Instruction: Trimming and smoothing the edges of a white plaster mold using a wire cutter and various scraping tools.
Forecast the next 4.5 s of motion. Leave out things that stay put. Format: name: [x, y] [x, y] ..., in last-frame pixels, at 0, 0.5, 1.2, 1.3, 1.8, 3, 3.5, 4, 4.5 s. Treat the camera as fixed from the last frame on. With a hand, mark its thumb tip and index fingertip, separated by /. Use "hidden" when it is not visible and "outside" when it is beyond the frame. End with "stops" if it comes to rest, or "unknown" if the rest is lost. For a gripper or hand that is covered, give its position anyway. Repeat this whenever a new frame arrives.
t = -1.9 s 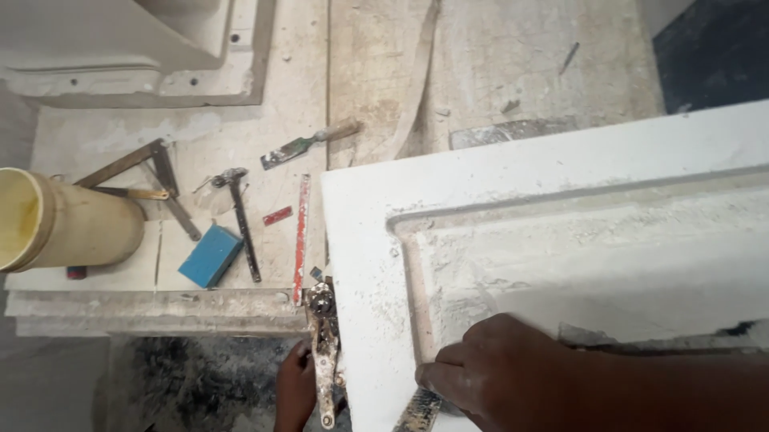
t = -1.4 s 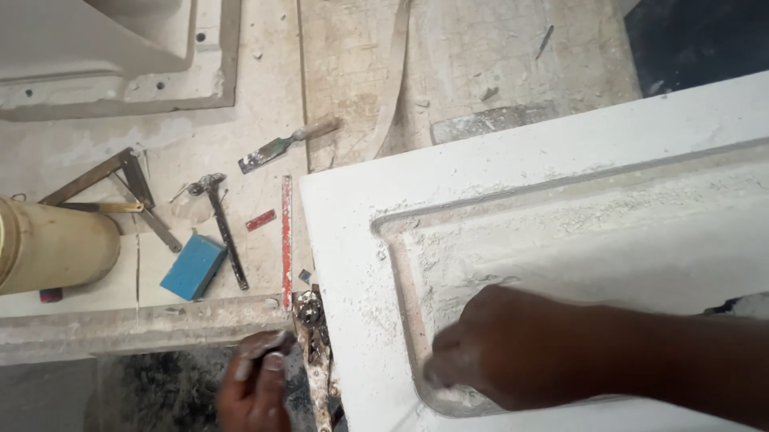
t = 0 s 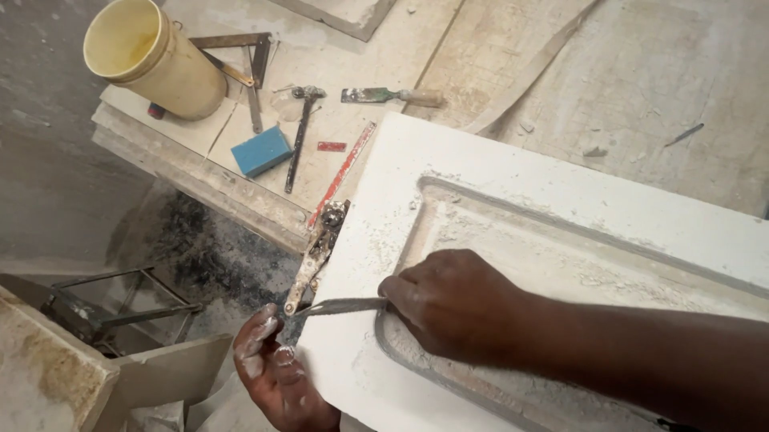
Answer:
flat metal scraper blade: [344, 306] [350, 342] [368, 395] [356, 335] [357, 338] [405, 393] outside outside outside
left hand: [280, 349]/[273, 321] [293, 354]/[289, 325] [297, 358]/[302, 336] [296, 358]/[304, 336] [297, 353]/[308, 334] [306, 352]/[311, 333] [304, 358]/[312, 339] [382, 370]/[351, 341] [310, 378]/[315, 345]
right hand: [401, 311]/[406, 306] [407, 321]/[407, 314] [414, 354]/[400, 341] [411, 345]/[402, 331] [406, 337]/[399, 324] [444, 361]/[429, 356] [543, 431]/[523, 419] outside outside

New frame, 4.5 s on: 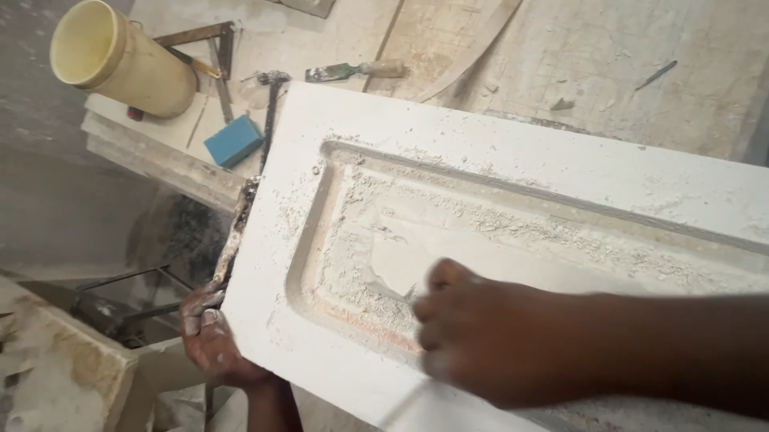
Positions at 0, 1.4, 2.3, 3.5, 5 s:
flat metal scraper blade: [406, 403] outside [449, 274] [321, 116] [269, 150]
left hand: [216, 323]/[225, 296] [216, 343]/[234, 310] [229, 346]/[213, 335] [265, 202]/[263, 193] unknown
right hand: [452, 377]/[475, 376] outside [429, 378]/[451, 373] [309, 148]/[329, 143] [328, 144]/[326, 152]

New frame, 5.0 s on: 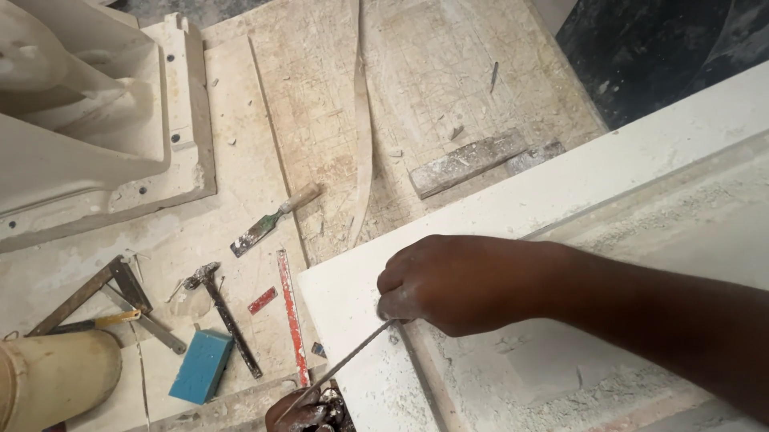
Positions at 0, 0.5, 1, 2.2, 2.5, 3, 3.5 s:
flat metal scraper blade: [345, 361] [351, 350] [369, 286] [380, 274] [545, 201] [630, 150] [730, 111]
right hand: [404, 311]/[397, 319] [401, 318]/[391, 317] [393, 314]/[404, 302] [391, 318]/[414, 315] [512, 261]/[535, 260] [584, 223]/[614, 240] [676, 185]/[698, 186]

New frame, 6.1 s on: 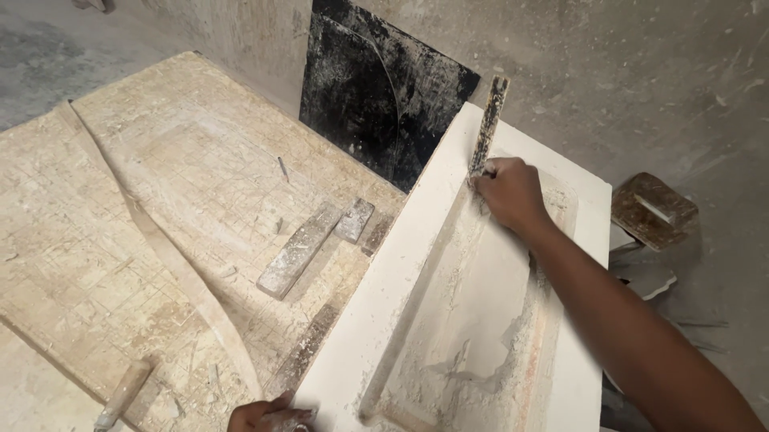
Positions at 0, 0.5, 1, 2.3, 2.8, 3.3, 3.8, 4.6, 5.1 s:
flat metal scraper blade: [488, 127] [455, 193] [362, 381] [581, 138] [505, 120] [486, 109] [494, 106] [510, 104] [507, 97]
left hand: [289, 409]/[293, 406] [301, 403]/[310, 392] [296, 409]/[307, 398] [592, 138]/[584, 136] [519, 124]/[509, 127] [518, 131]/[507, 147] [521, 130]/[514, 139] [520, 145]/[510, 131] [520, 134]/[515, 138]
right hand: [473, 181]/[481, 187] [443, 250]/[447, 263] [406, 409]/[405, 396] [609, 219]/[599, 216] [528, 156]/[513, 157] [521, 125]/[508, 121] [489, 119]/[476, 115] [490, 122]/[480, 123] [486, 120]/[477, 123]

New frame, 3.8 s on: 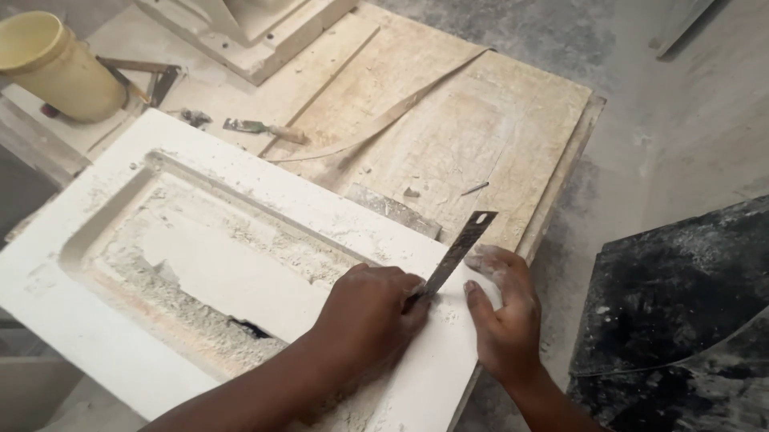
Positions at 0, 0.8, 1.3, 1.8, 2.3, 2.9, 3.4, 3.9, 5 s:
flat metal scraper blade: [454, 257] [481, 296] [491, 287] [472, 279] [457, 254] [464, 257] [477, 278] [466, 269] [490, 284]
left hand: [423, 305]/[414, 301] [402, 309]/[431, 299] [424, 312]/[418, 303] [425, 316]/[425, 302] [427, 302]/[412, 302] [425, 301]/[410, 300] [425, 319]/[428, 304] [411, 300]/[416, 300] [415, 311]/[417, 299]
right hand: [471, 286]/[474, 267] [474, 294]/[466, 278] [485, 297]/[472, 280] [485, 294]/[473, 269] [487, 295]/[469, 276] [487, 296]/[479, 271] [488, 297]/[475, 262] [493, 291]/[490, 258] [490, 289]/[486, 263]

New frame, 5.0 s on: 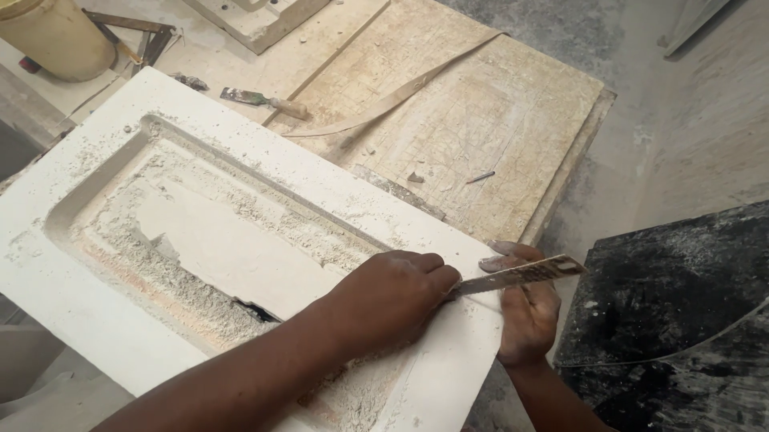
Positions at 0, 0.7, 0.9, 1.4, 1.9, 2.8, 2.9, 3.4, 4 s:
flat metal scraper blade: [517, 276] [514, 264] [508, 259] [500, 258] [518, 298] [494, 277] [490, 286] [470, 240] [500, 264]
left hand: [434, 300]/[437, 287] [441, 303]/[442, 293] [437, 295]/[433, 288] [440, 307]/[438, 295] [434, 298]/[444, 299] [409, 324]/[418, 312] [405, 330]/[415, 321] [413, 307]/[412, 298] [417, 288]/[428, 290]
right hand: [507, 280]/[504, 253] [510, 290]/[506, 253] [512, 289]/[506, 253] [509, 291]/[494, 267] [507, 282]/[504, 253] [524, 279]/[504, 253] [521, 278]/[501, 260] [527, 282]/[504, 265] [538, 276]/[516, 252]

